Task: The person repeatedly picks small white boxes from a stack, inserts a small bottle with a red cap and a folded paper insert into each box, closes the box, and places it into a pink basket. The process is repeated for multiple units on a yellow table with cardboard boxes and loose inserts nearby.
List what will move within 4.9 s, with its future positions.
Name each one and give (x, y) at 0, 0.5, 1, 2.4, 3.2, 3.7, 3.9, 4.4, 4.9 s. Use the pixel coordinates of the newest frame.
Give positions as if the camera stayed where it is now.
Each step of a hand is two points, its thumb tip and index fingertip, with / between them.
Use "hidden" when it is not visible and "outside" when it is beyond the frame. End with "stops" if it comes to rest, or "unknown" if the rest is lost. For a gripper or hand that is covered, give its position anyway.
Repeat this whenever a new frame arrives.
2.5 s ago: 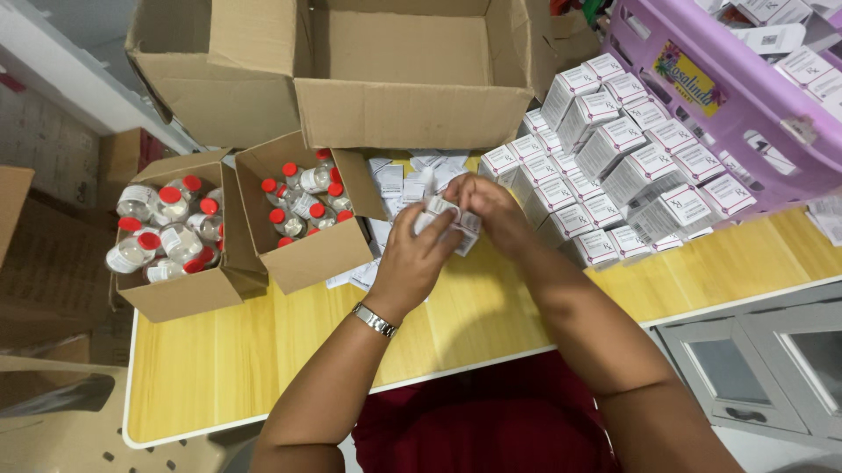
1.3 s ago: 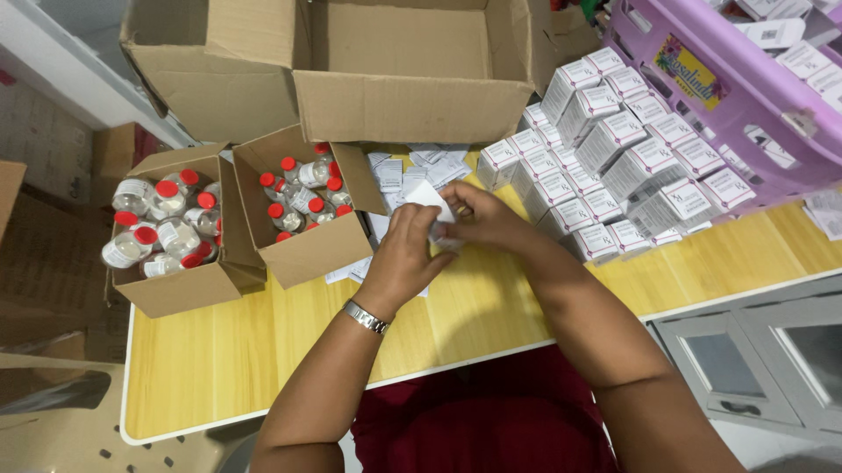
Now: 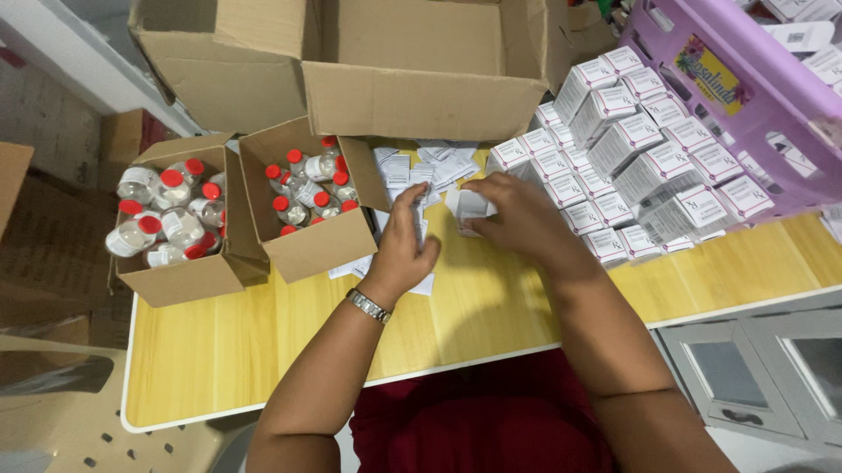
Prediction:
small white medicine box: (474, 210) (469, 214) (461, 219) (438, 227) (438, 233) (438, 237) (439, 235) (444, 231) (441, 222)
folded paper insert: (420, 221) (436, 216) (440, 226) hidden hidden hidden hidden hidden hidden
small clear bottle with red cap: (316, 167) (316, 167) (316, 167) hidden (322, 159) (423, 217) (427, 220) (438, 222) (445, 224)
left hand: (431, 239)/(423, 189) (432, 227)/(433, 209) (425, 232)/(437, 215) (342, 191)/(341, 176) (322, 160)/(309, 149) (433, 226)/(423, 209) (439, 231)/(433, 207) (444, 234)/(453, 201) (446, 262)/(448, 202)
right hand: (469, 230)/(462, 189) (470, 235)/(458, 195) (454, 243)/(452, 181) (448, 255)/(440, 226) (448, 261)/(438, 224) (448, 254)/(446, 215) (450, 249)/(445, 206) (449, 245)/(445, 188) (453, 243)/(451, 202)

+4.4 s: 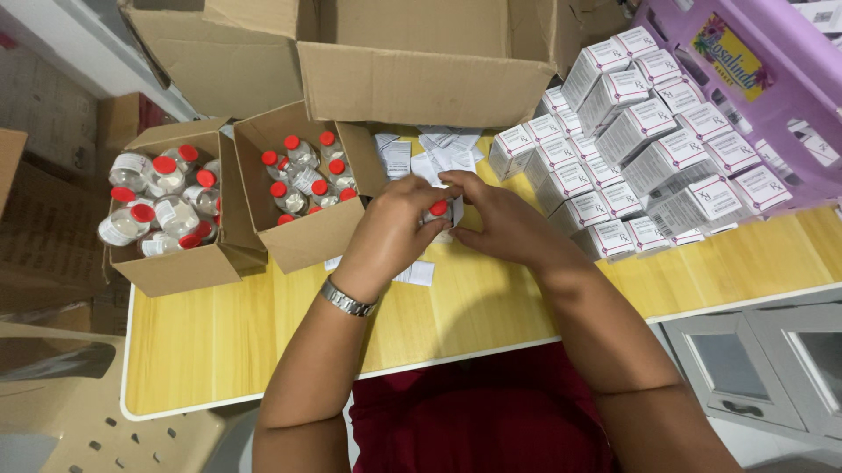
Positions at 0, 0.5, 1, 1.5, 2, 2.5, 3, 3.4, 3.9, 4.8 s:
small white medicine box: (445, 221) (441, 211) (447, 201) (454, 198) (458, 194) (453, 198) (454, 191) (454, 198) (452, 196) (544, 104)
small clear bottle with red cap: (438, 212) (445, 214) (450, 201) (455, 201) (454, 197) (454, 195) hidden hidden hidden hidden
left hand: (444, 224)/(454, 190) (447, 253)/(449, 191) (446, 224)/(431, 190) (448, 215)/(446, 195) (445, 211)/(449, 199) (454, 218)/(436, 180) (454, 208)/(445, 190) (456, 206)/(427, 183) (458, 206)/(427, 181) (540, 127)/(527, 97)
right hand: (450, 235)/(445, 177) (454, 233)/(452, 191) (461, 219)/(463, 180) (463, 219)/(474, 184) (464, 216)/(478, 184) (466, 209)/(468, 185) (469, 171)/(478, 151) (459, 200)/(455, 187) (459, 205)/(454, 194) (483, 213)/(490, 214)

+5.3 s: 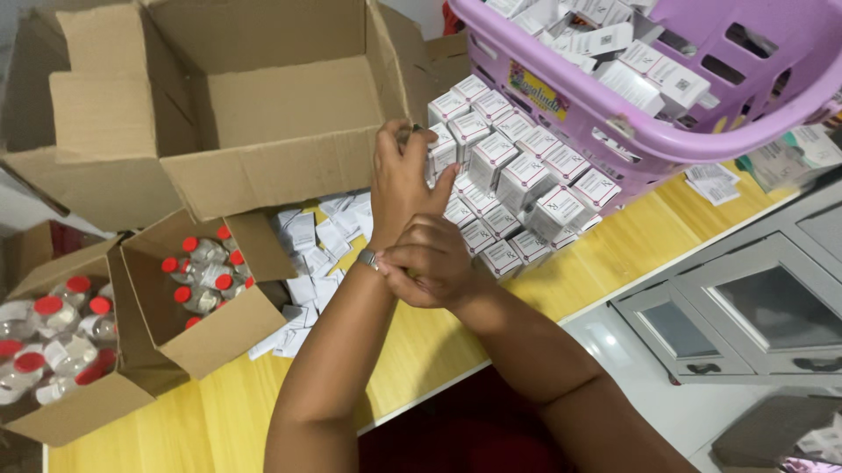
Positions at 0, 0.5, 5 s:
small white medicine box: (441, 150) (475, 144) (417, 151)
pink plastic basket of white boxes: (638, 79) (622, 60) outside
left hand: (454, 170)/(432, 143) (493, 134)/(487, 120) outside
right hand: (381, 260)/(385, 255) outside (43, 418)/(20, 395)

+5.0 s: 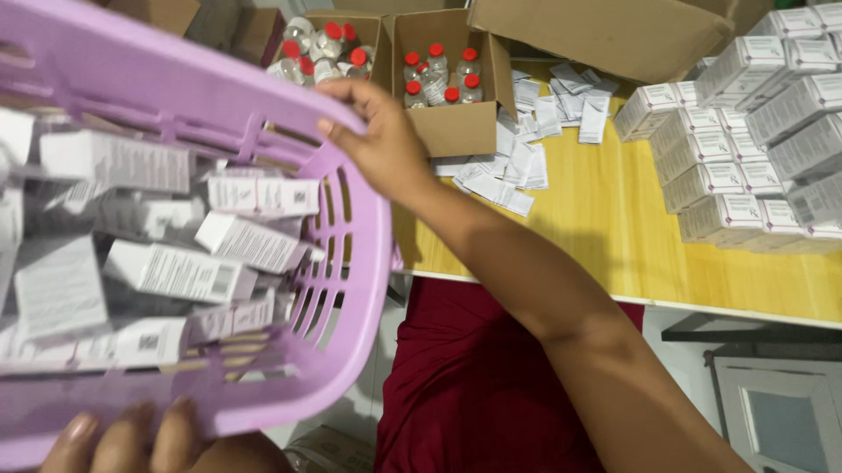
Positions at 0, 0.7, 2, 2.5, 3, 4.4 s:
pink plastic basket of white boxes: (164, 250) (130, 233) (110, 267) (133, 224) (213, 89) (265, 96)
cardboard box full of red-capped bottles: (326, 59) (326, 59) (323, 171) (378, 222) (452, 263) (655, 202)
left hand: (219, 408)/(176, 408) (226, 359)/(150, 377) (212, 279)/(127, 281) (220, 228)/(136, 225) (269, 173)/(193, 170) (389, 180)/(383, 164)
right hand: (321, 128)/(315, 99) (382, 152)/(372, 90) (351, 236)/(338, 222) (418, 282)/(411, 274) (502, 321)/(491, 313) (636, 273)/(655, 242)

